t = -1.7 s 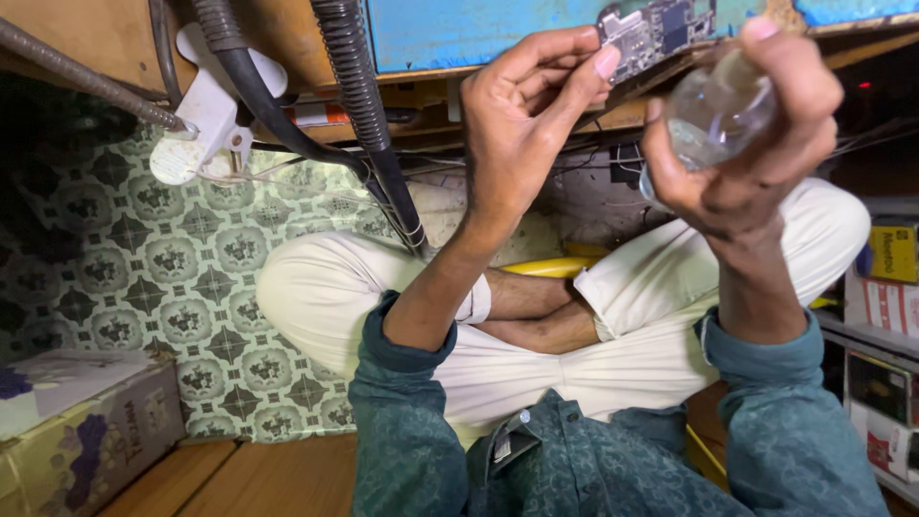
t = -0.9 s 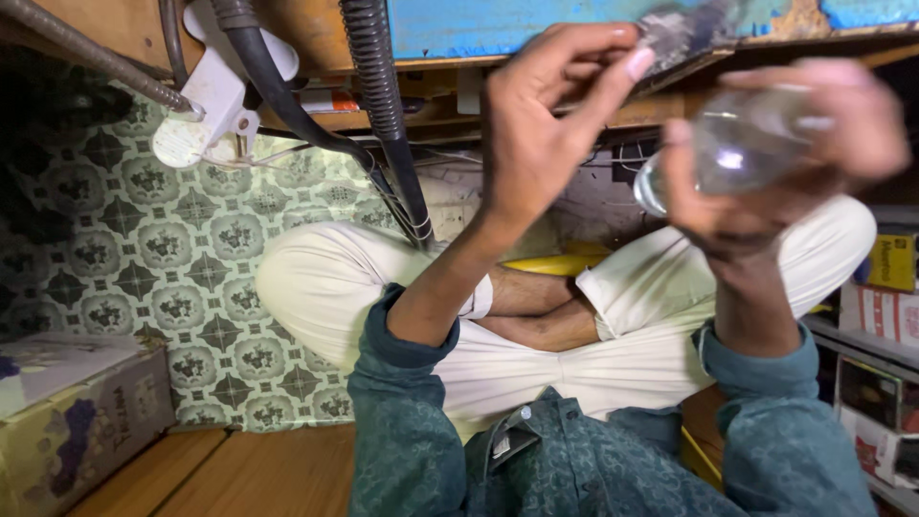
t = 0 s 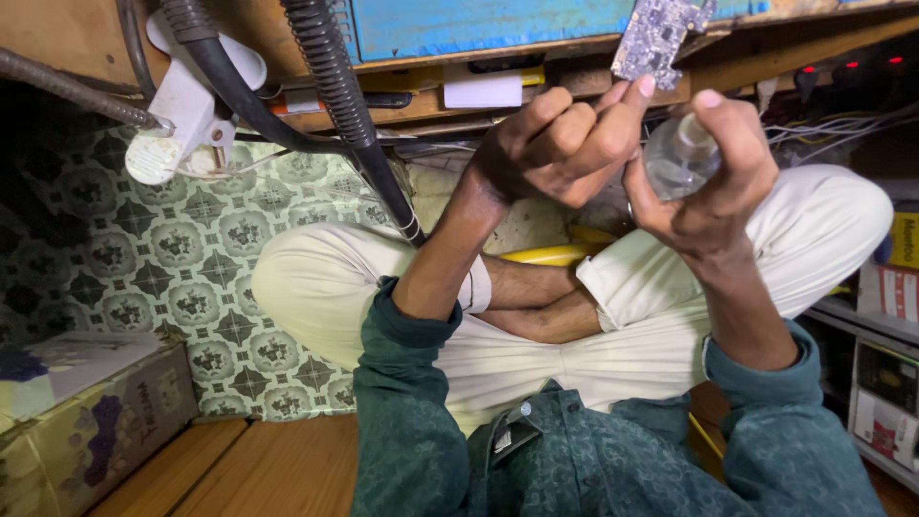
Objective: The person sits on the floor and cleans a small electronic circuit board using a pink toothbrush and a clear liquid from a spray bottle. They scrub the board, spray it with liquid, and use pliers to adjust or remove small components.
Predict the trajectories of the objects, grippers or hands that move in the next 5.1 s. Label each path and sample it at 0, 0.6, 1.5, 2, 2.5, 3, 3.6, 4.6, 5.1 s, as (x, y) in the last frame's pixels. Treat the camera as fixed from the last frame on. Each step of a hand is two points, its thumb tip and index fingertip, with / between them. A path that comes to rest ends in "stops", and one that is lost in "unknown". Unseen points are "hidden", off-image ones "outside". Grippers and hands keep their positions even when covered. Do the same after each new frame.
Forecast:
small circuit board: (658, 34) (652, 37) (654, 39) (664, 83) (660, 58) (664, 31) (683, 57) (612, 53) (607, 53)
clear spray bottle: (681, 155) (669, 159) (723, 120) (732, 148) (701, 77) (730, 71) stops
pink toothbrush: hidden hidden hidden hidden hidden hidden hidden (692, 64) (671, 57)
left hand: (608, 93)/(624, 86) (606, 89)/(629, 83) (605, 93)/(614, 96) (610, 107)/(626, 88) (625, 89)/(653, 64) (627, 80)/(633, 64) (634, 93)/(600, 27) (589, 95)/(579, 71) (587, 92)/(576, 74)
right hand: (633, 143)/(699, 100) (626, 139)/(685, 101) (688, 104)/(773, 44) (704, 155)/(773, 86) (697, 78)/(708, 59) (761, 107)/(805, 101) (829, 74)/(861, 50) (723, 127)/(715, 77) (723, 102)/(696, 55)

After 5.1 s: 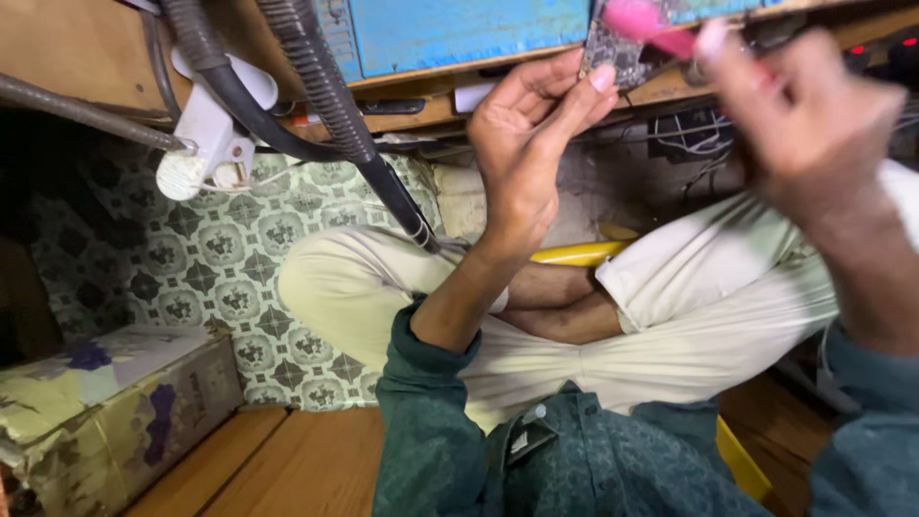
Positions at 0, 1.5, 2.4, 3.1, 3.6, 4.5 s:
small circuit board: (615, 43) (650, 39) (634, 41) (649, 53) (645, 48) (654, 61)
pink toothbrush: (682, 43) (644, 44) hidden hidden hidden (705, 71)
left hand: (595, 83)/(584, 66) (627, 87)/(635, 81) (626, 83)/(634, 83) (631, 80)/(638, 84) (628, 77)/(642, 77) (624, 81)/(634, 71)
right hand: (739, 87)/(707, 39) (675, 141)/(672, 70) (683, 113)/(692, 55) (712, 128)/(724, 60) (714, 117)/(723, 51) (704, 162)/(713, 103)

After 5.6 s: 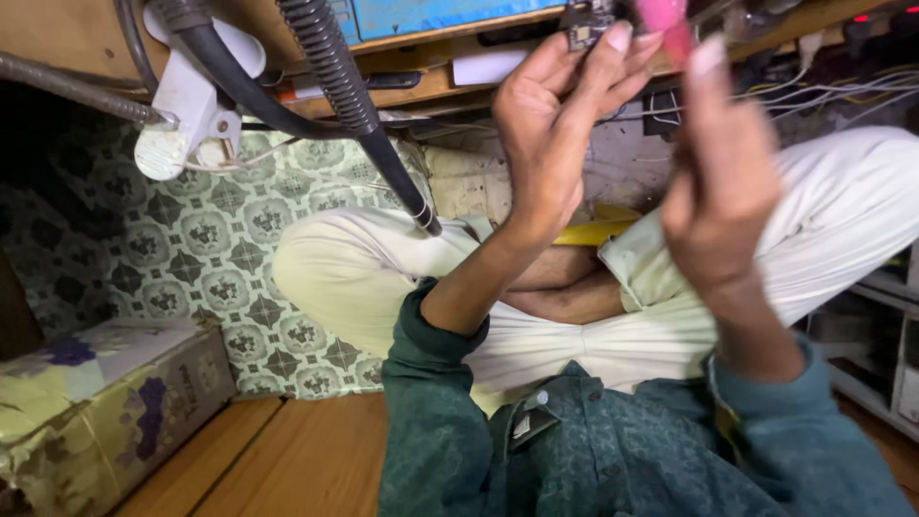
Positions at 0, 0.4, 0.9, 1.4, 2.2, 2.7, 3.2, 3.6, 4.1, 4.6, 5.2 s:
small circuit board: (595, 19) (654, 4) (635, 16) (651, 6) (634, 13) (621, 2) outside outside outside outside (631, 10)
pink toothbrush: (678, 50) (646, 67) (690, 13) (643, 37) (664, 27) (677, 21) (712, 38) (683, 36) (666, 32) (598, 25) (690, 9)
left hand: (610, 40)/(627, 37) (591, 28)/(633, 21) (589, 40)/(630, 27) (591, 30)/(634, 21) (589, 37)/(630, 32) (584, 29)/(630, 22) (581, 31)/(630, 23) (578, 37)/(626, 28) (581, 38)/(625, 32) stops
right hand: (708, 139)/(714, 63) (671, 141)/(672, 82) (691, 114)/(697, 41) (669, 119)/(671, 51) (714, 108)/(722, 33) (695, 120)/(704, 56) (699, 138)/(712, 77) (682, 124)/(693, 67) (670, 123)/(681, 59) (646, 100)/(635, 35) (693, 120)/(702, 52)

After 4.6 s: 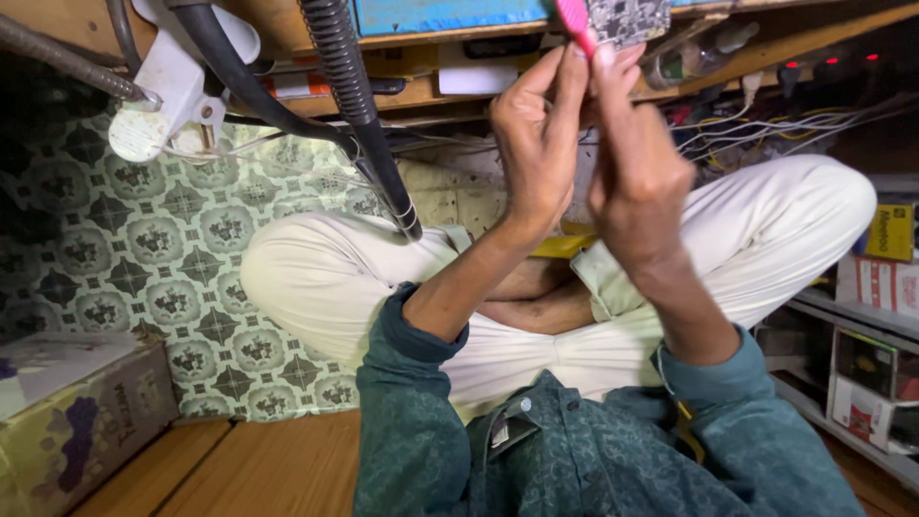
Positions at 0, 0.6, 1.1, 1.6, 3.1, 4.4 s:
small circuit board: (623, 17) (616, 33) (617, 27) (604, 29) (606, 32) (648, 39)
pink toothbrush: (586, 45) (668, 37) (632, 103) (631, 70) (640, 84) (740, 50)
left hand: (578, 53)/(615, 50) (574, 58)/(607, 50) (574, 54)/(608, 50) (577, 58)/(619, 53) (584, 53)/(627, 45) (623, 58)/(620, 34)
right hand: (626, 117)/(621, 56) (666, 138)/(680, 75) (647, 167)/(655, 114) (641, 145)/(658, 87) (650, 148)/(667, 92) (679, 64)/(695, 46)

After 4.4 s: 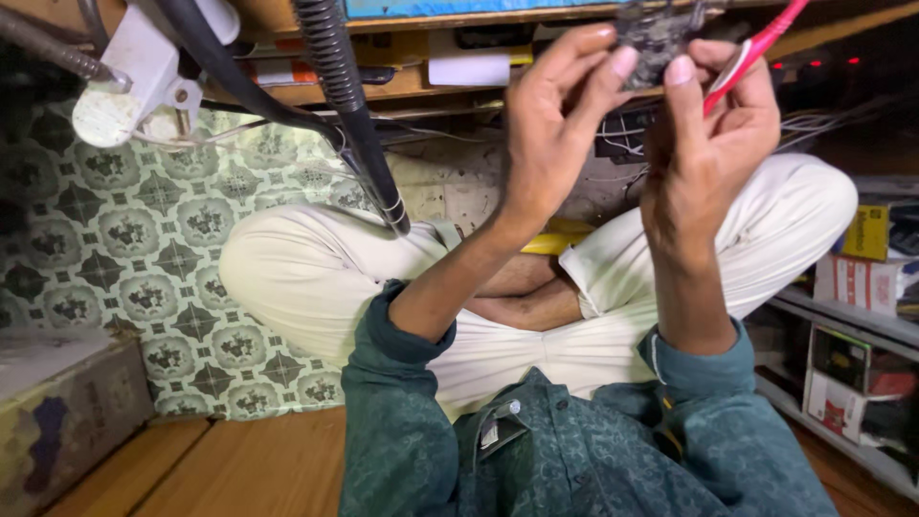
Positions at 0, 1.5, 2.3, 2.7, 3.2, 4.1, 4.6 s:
small circuit board: (658, 39) (622, 28) (629, 37) (621, 33) (672, 28) (625, 8) (611, 11)
pink toothbrush: (750, 55) (616, 31) (654, 38) (663, 81) (805, 86) (747, 72) (636, 57)
left hand: (632, 56)/(629, 32) (610, 64)/(612, 23) (620, 67)/(626, 29) (617, 60)/(624, 43) (623, 93)/(624, 60) (594, 39)/(619, 40) (592, 45)/(614, 39)
right hand: (687, 67)/(704, 49) (664, 146)/(653, 80) (652, 130)/(668, 65) (670, 150)/(688, 85) (738, 147)/(763, 101) (720, 124)/(782, 60) (680, 141)/(693, 69)

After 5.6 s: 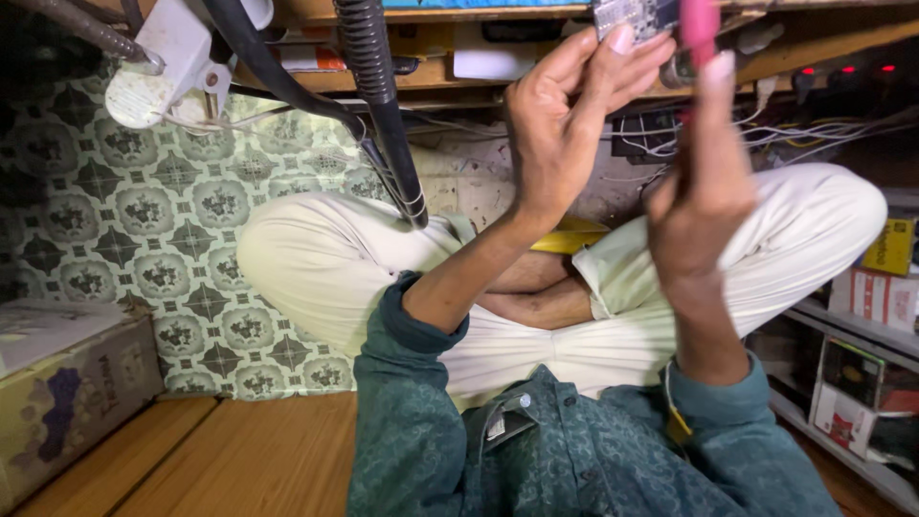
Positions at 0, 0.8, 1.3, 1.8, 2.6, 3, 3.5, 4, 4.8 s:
small circuit board: (638, 14) (640, 16) (635, 21) (651, 24) (673, 26) (643, 30) (618, 21) (617, 11) (621, 27)
pink toothbrush: (702, 55) (717, 38) (689, 54) (638, 84) (794, 82) (749, 37) (654, 47) (647, 95) (659, 30)
left hand: (611, 49)/(637, 42) (609, 47)/(632, 40) (614, 48)/(641, 38) (589, 40)/(633, 33) (649, 70)/(661, 65) (619, 58)/(642, 53) (598, 36)/(624, 50) (602, 46)/(625, 37) (598, 41)/(621, 52)
right hand: (705, 153)/(722, 88) (701, 139)/(727, 74) (696, 131)/(724, 65) (672, 154)/(690, 90) (709, 88)/(797, 44) (714, 50)/(737, 13) (672, 148)/(678, 82) (664, 178)/(666, 107) (682, 144)/(686, 72)

